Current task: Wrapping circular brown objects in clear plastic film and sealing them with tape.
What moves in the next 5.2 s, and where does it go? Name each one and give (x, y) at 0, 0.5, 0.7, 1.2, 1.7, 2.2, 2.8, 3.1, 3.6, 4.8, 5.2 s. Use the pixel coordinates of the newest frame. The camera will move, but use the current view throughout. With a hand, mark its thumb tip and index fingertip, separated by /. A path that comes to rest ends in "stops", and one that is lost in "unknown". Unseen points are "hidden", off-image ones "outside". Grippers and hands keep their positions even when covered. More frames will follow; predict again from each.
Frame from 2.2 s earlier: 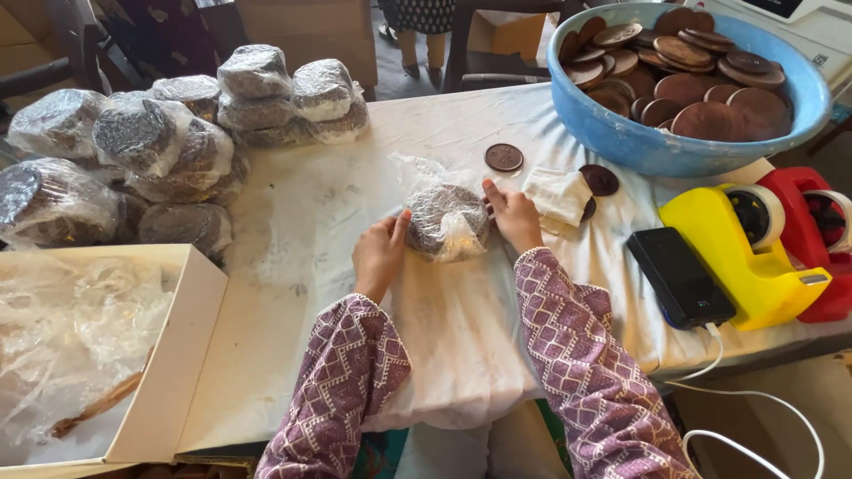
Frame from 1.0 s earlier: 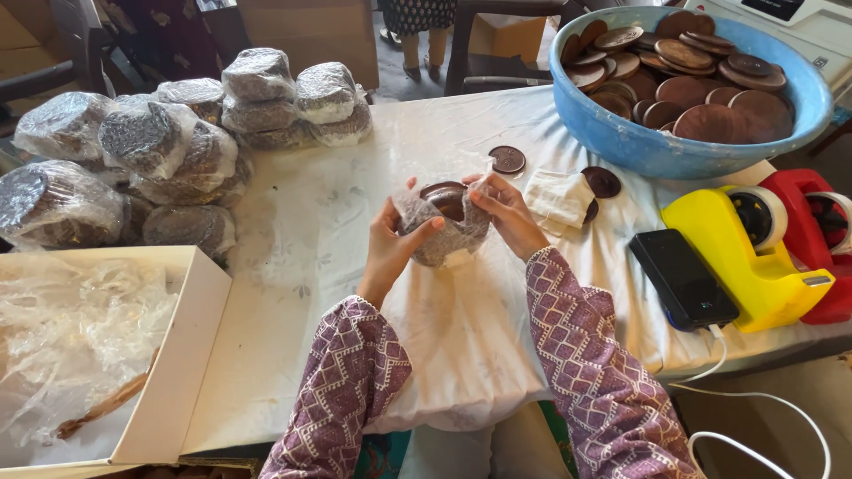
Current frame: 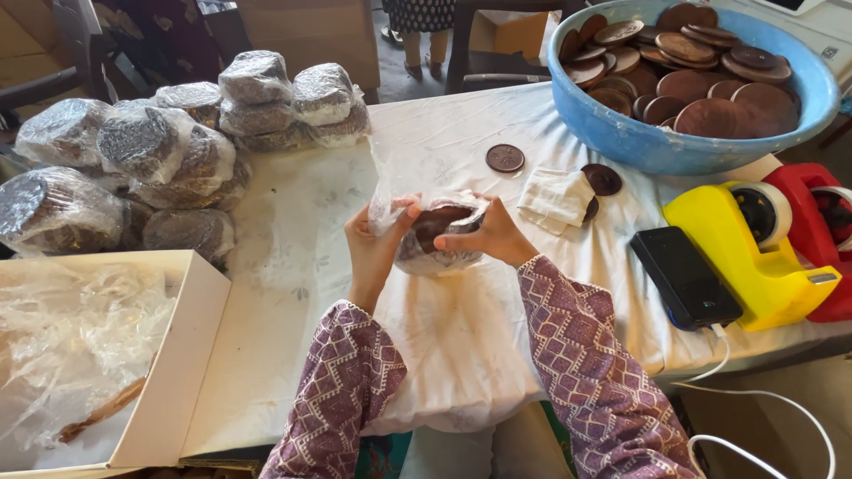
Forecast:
brown round bundle in clear plastic wrap: (439, 236) (457, 206) (449, 207) (439, 220) (459, 236) (452, 204) (441, 226) (436, 220) (436, 226) (438, 201) (439, 203)
left hand: (414, 209)/(409, 197) (447, 231)/(408, 191) (434, 222)/(392, 185) (441, 239)/(391, 190) (460, 262)/(418, 194) (435, 229)/(402, 208) (428, 225)/(387, 222) (435, 255)/(379, 220) (397, 229)/(384, 223) (454, 256)/(424, 190) (414, 243)/(436, 207)
right hand: (439, 244)/(440, 210) (498, 179)/(478, 174) (495, 179)/(471, 172) (521, 184)/(535, 124) (473, 259)/(469, 212) (486, 187)/(468, 190) (464, 206)/(467, 213) (470, 259)/(482, 195) (477, 193)/(480, 219) (490, 233)/(460, 211) (479, 222)/(474, 210)

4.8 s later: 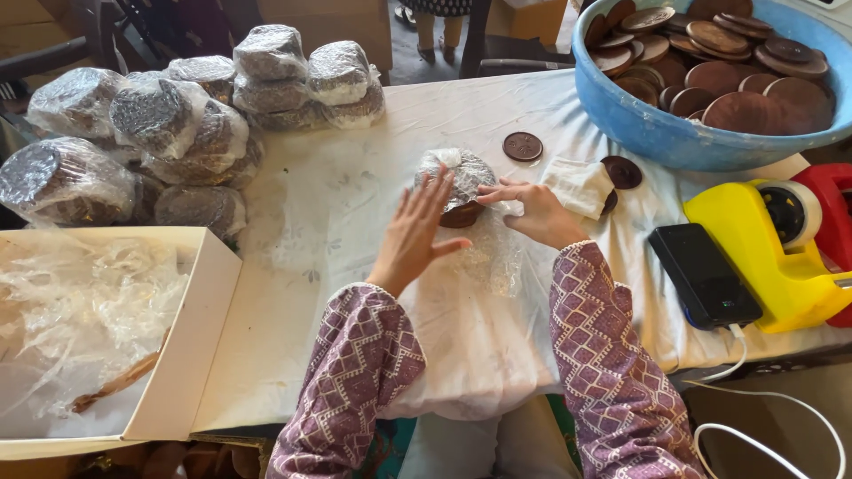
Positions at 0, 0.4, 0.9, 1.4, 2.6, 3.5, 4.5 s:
left hand: (471, 244)/(444, 174) (429, 229)/(455, 193) (437, 205)/(411, 176) (431, 213)/(407, 192) (495, 261)/(494, 222) (489, 241)/(486, 235) (466, 236)/(446, 205)
right hand: (508, 222)/(479, 198) (497, 210)/(492, 197) (465, 208)/(464, 196) (505, 179)/(513, 190) (499, 224)/(512, 195) (505, 232)/(489, 219) (483, 231)/(486, 220)

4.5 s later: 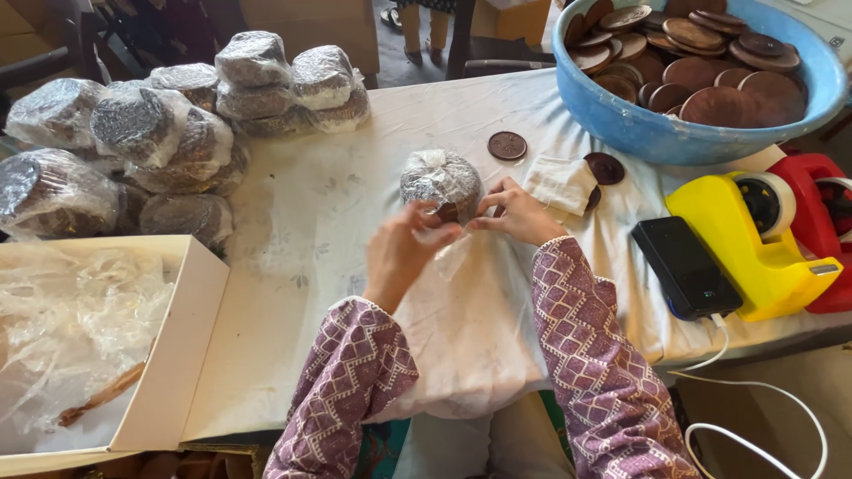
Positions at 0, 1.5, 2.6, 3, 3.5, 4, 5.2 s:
left hand: (454, 235)/(433, 205) (425, 226)/(414, 198) (449, 254)/(444, 233) (444, 253)/(443, 233) (437, 234)/(442, 225) (441, 239)/(442, 233) (442, 228)/(443, 210)
right hand: (472, 230)/(476, 218) (437, 232)/(436, 226) (489, 238)/(471, 227) (476, 217)/(473, 208) (476, 236)/(470, 210) (487, 233)/(485, 225) (475, 215)/(475, 203)

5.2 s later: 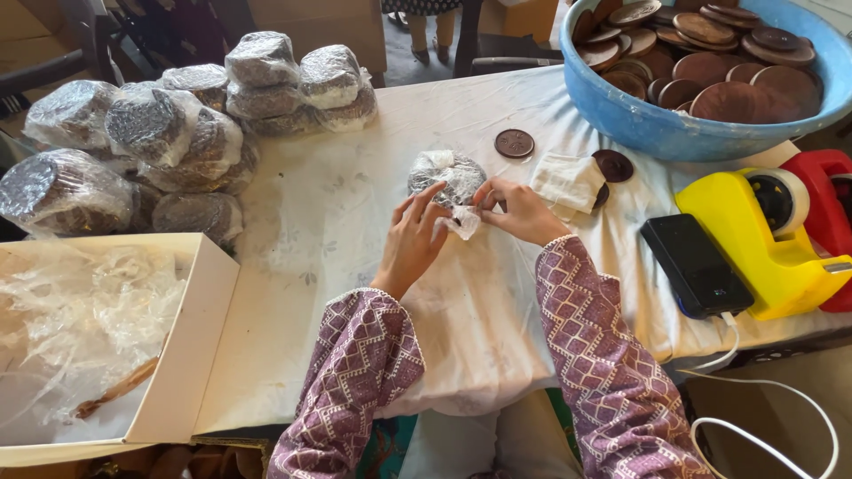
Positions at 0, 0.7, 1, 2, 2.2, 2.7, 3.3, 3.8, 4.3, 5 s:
left hand: (445, 227)/(446, 209) (483, 269)/(490, 243) (475, 247)/(473, 221) (467, 230)/(460, 225) (466, 226)/(457, 217) (445, 221)/(435, 206) (449, 212)/(443, 207) (456, 204)/(454, 169) (453, 187)/(452, 183) (453, 184)/(425, 169)
right hand: (479, 214)/(478, 202) (493, 229)/(478, 222) (486, 245)/(476, 219) (480, 219)/(481, 201) (474, 229)/(472, 194) (468, 205)/(479, 199) (464, 191)/(473, 175) (460, 188)/(474, 176) (460, 186)/(459, 173) (462, 181)/(464, 179)

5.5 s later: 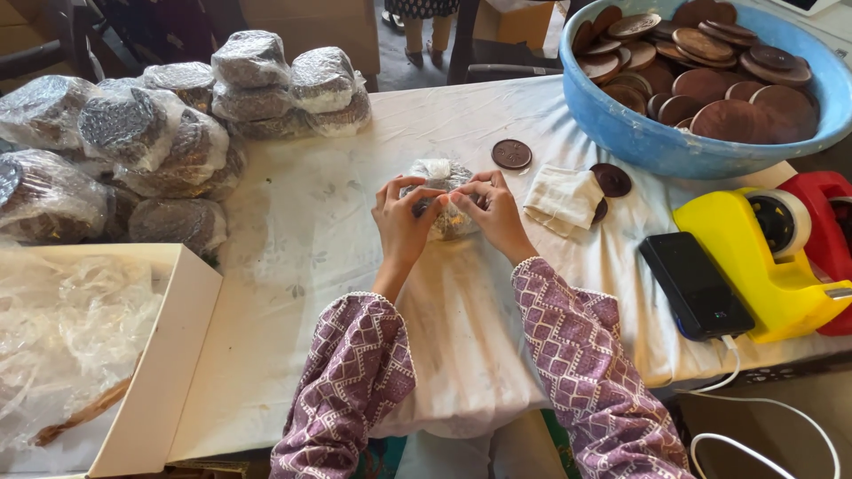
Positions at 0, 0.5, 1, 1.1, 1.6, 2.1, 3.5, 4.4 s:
brown round bundle in clear plastic wrap: (443, 198) (441, 194) (442, 185) (440, 189) (451, 211) (446, 212) stops
left hand: (445, 199)/(440, 192) (439, 193)/(385, 171) (445, 202)/(400, 158) (445, 203)/(401, 162) (449, 215)/(408, 188) (465, 253)/(459, 221) (492, 253)/(464, 220) (475, 253)/(457, 220)
right hand: (455, 196)/(458, 191) (454, 191)/(481, 167) (455, 203)/(482, 160) (454, 203)/(476, 161) (461, 215)/(481, 182) (460, 215)/(484, 187) (768, 249)/(810, 234) (815, 268)/(832, 263)

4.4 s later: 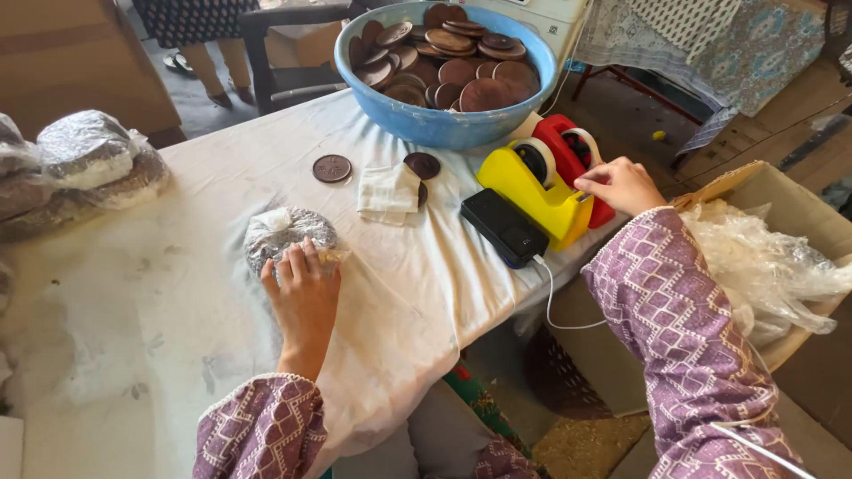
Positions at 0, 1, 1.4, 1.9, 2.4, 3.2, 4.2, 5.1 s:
strip of clear tape: (575, 190) (604, 195) (595, 209) (614, 204) (359, 219) (298, 233) stops
right hand: (577, 184)/(585, 178) (614, 199)/(618, 181) (599, 213)/(596, 210) (612, 206)/(617, 202) (363, 226)/(365, 221) (314, 243)/(305, 236) (331, 237)/(306, 243) (331, 222)/(303, 229)

